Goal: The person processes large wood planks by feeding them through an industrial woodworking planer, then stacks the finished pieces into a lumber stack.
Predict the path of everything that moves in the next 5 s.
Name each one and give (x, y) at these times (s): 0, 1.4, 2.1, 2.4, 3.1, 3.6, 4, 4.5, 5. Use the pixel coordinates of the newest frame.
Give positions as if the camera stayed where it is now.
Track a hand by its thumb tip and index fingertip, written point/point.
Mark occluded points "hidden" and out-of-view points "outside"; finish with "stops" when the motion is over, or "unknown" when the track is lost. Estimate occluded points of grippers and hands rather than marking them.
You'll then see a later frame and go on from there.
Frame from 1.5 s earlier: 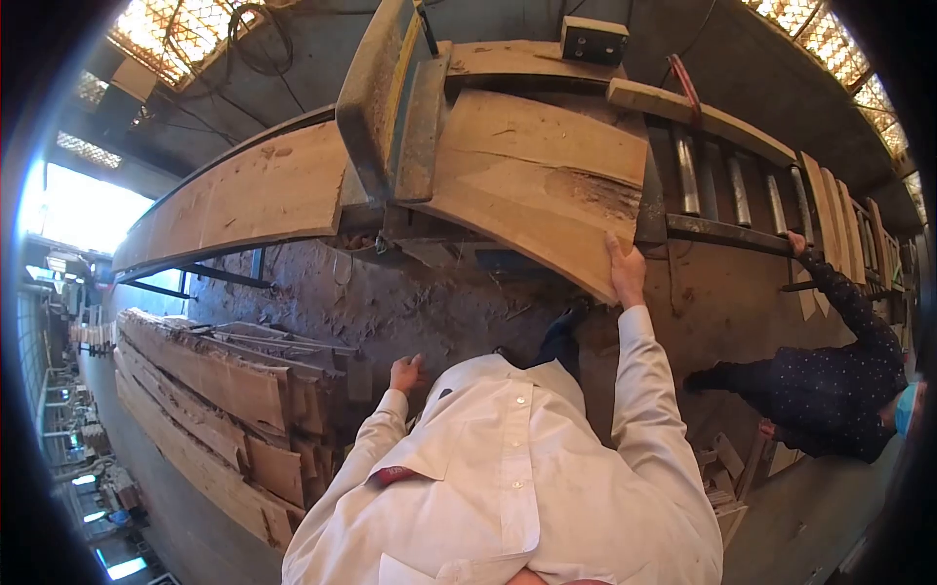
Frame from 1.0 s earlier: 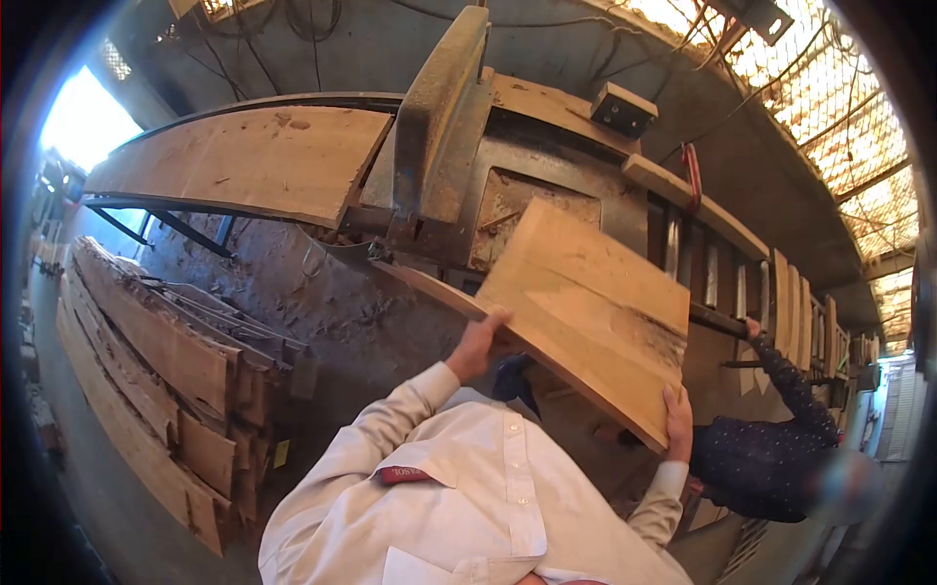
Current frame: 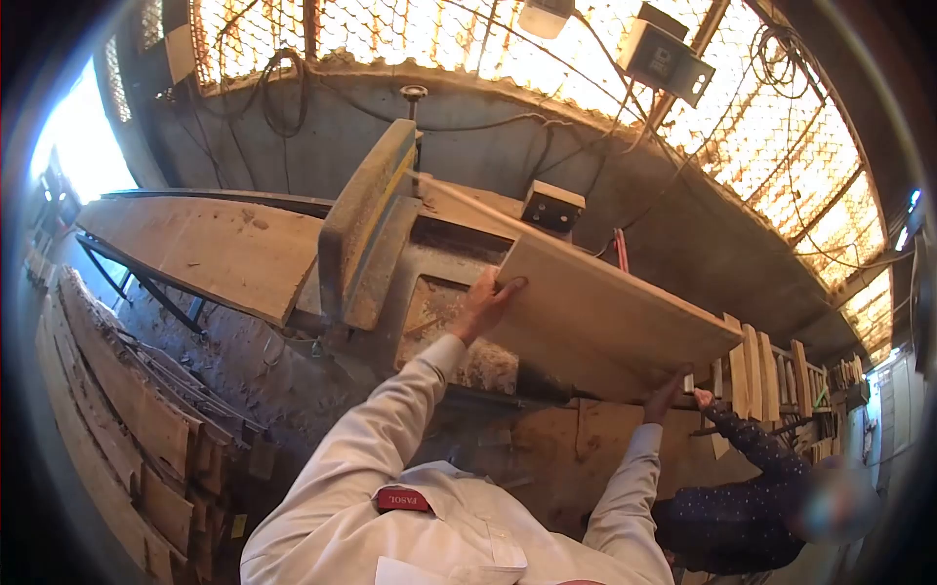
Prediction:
short cracked wood board: (608, 319) (472, 381) (481, 373) (479, 378) (451, 373) (444, 368) (444, 368) (439, 371) (469, 373)
left hand: (520, 283)/(509, 277) (353, 407)/(360, 405) (357, 406)/(366, 406) (350, 406)/(358, 405) (352, 405)/(362, 405) (353, 407)/(364, 409) (353, 407)/(366, 410) (346, 406)/(359, 406) (336, 401)/(338, 397)
right hand: (686, 372)/(678, 364) (525, 378)/(544, 383) (525, 403)/(528, 411) (514, 405)/(521, 410) (512, 396)/(518, 404) (512, 395)/(519, 401) (513, 395)/(519, 402) (512, 394)/(519, 399) (517, 397)/(522, 407)

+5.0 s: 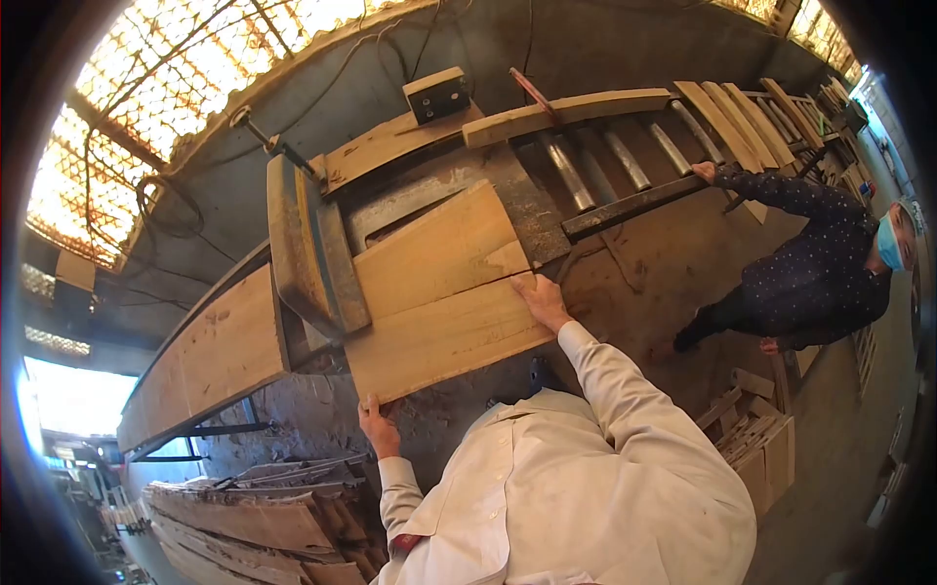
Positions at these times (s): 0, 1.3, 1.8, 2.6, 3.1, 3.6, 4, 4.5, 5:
short cracked wood board: (442, 292) (577, 196) (587, 194) (606, 207) (606, 207) hidden hidden hidden hidden
long wide wood plank: (205, 358) (205, 358) (205, 358) (205, 358) (228, 323) (249, 306) (248, 306) (237, 323) (244, 309)
left hand: (369, 395)/(371, 390) (561, 278)/(564, 287) (301, 385)/(314, 383) (286, 369)/(294, 369) (373, 324)/(375, 320) (456, 263)/(457, 261) (465, 259)/(469, 258) stops
right hand: (512, 280)/(529, 284) (633, 188)/(648, 180) (603, 221)/(613, 209) (421, 318)/(423, 321) (411, 301)/(420, 309) (496, 237)/(499, 250) (501, 236)/(512, 247) (500, 251)/(504, 218) (499, 250)/(503, 216)

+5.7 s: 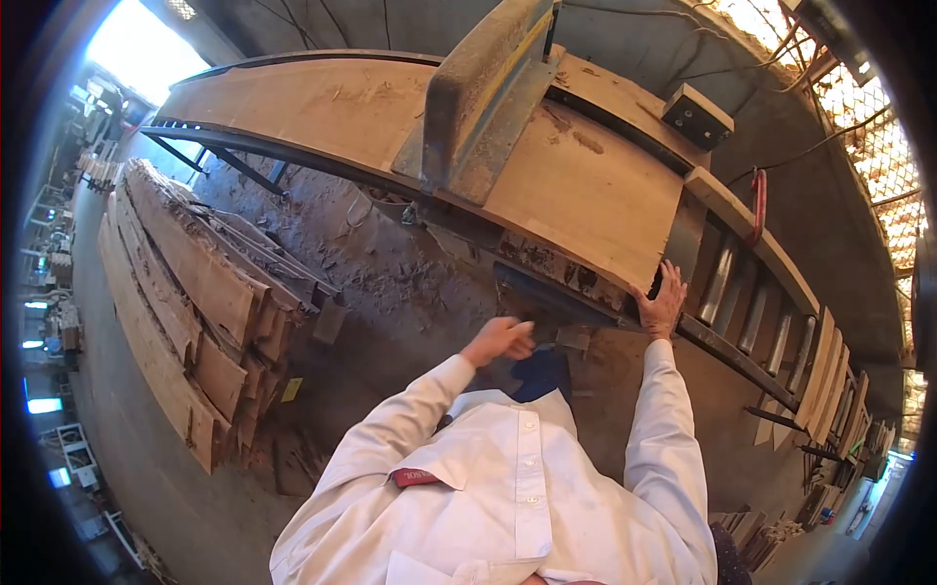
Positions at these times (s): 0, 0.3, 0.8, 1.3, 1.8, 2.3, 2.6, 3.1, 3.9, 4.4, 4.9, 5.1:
long wide wood plank: (359, 114) (360, 115) (362, 116) (364, 116) (364, 117) (369, 114) (367, 114) (369, 93) (359, 106) (343, 117) stops
left hand: (528, 324)/(528, 337) (397, 377)/(395, 386) (409, 370)/(410, 375) (404, 386)/(405, 392) (396, 385)/(397, 391) (397, 382)/(398, 388) (399, 377)/(400, 382) (393, 342)/(394, 347) (361, 155)/(344, 144) (362, 160)/(344, 140) (385, 165)/(361, 148) (391, 162)/(366, 145)

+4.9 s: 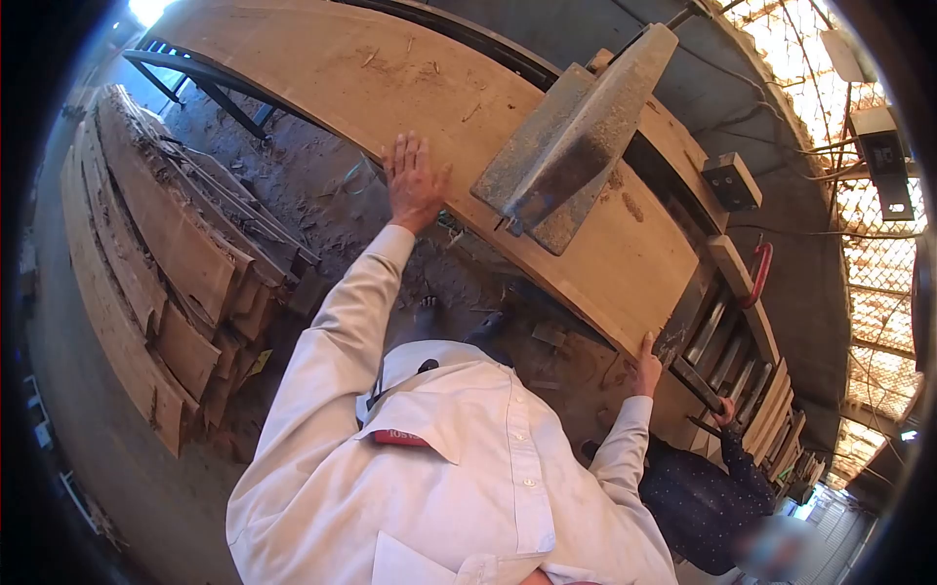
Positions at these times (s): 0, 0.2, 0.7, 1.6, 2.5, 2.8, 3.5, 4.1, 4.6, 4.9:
long wide wood plank: (410, 95) (409, 90) (412, 87) (384, 60) (384, 60) (384, 60) (384, 60) (384, 60) (384, 60) (383, 41)
short wood board with knot marks and splinter: hidden hidden hidden (566, 316) (618, 393) (674, 439) (751, 442) (725, 370) (775, 417) (775, 417)
left hand: (447, 166)/(420, 137) (457, 167)/(430, 137) (476, 186)/(466, 156) (476, 208)/(438, 172) (455, 281)/(449, 265) (542, 314)/(537, 300) (704, 404)/(704, 392) (486, 345)/(484, 344) (377, 164)/(384, 165) (404, 125)/(411, 134)
right hand: (647, 335)/(636, 351) (650, 334)/(635, 353) (648, 343)/(633, 354) (521, 432)/(518, 425) (561, 445)/(546, 435) (600, 475)/(588, 463) (700, 427)/(691, 428) (715, 416)/(718, 417) (649, 373)/(648, 369) (635, 377)/(633, 374)

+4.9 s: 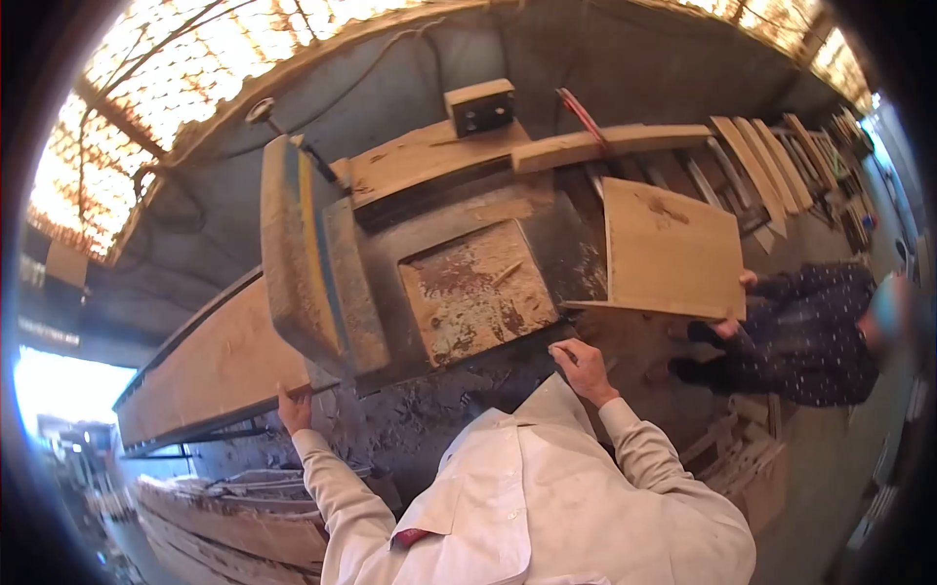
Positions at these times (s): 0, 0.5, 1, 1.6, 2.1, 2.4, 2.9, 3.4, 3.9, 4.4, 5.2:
long wide wood plank: (212, 366) (255, 370) (295, 356) (391, 323) (425, 301) (436, 297) (424, 299) (274, 363) (268, 361) (289, 346) (283, 341)
left hand: (277, 380)/(289, 375) (339, 392)/(346, 385) (436, 338)/(436, 333) (468, 318)/(474, 317) (464, 317)/(467, 316) (450, 321)/(453, 320) (448, 322)/(452, 319) (421, 412)/(430, 407) (355, 460)/(365, 453) (281, 392)/(286, 385) (291, 379)/(294, 375)
right hand: (556, 352)/(556, 349) (533, 340)/(534, 333) (544, 312)/(553, 289) (564, 279)/(579, 252) (567, 280)/(581, 252) (567, 281)/(581, 254) (565, 282)/(578, 254) (548, 288)/(566, 255) (549, 282)/(570, 250) stops

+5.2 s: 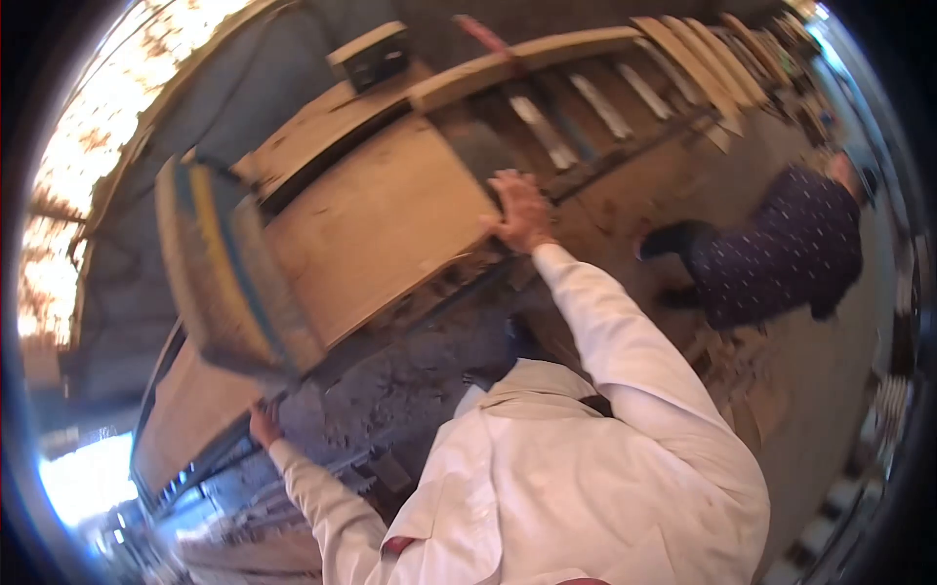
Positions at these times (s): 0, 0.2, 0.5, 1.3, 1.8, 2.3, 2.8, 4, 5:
long wide wood plank: (212, 373) (198, 387) (202, 385) (218, 367) (229, 359) (220, 367) (219, 375) (220, 372) (216, 396)

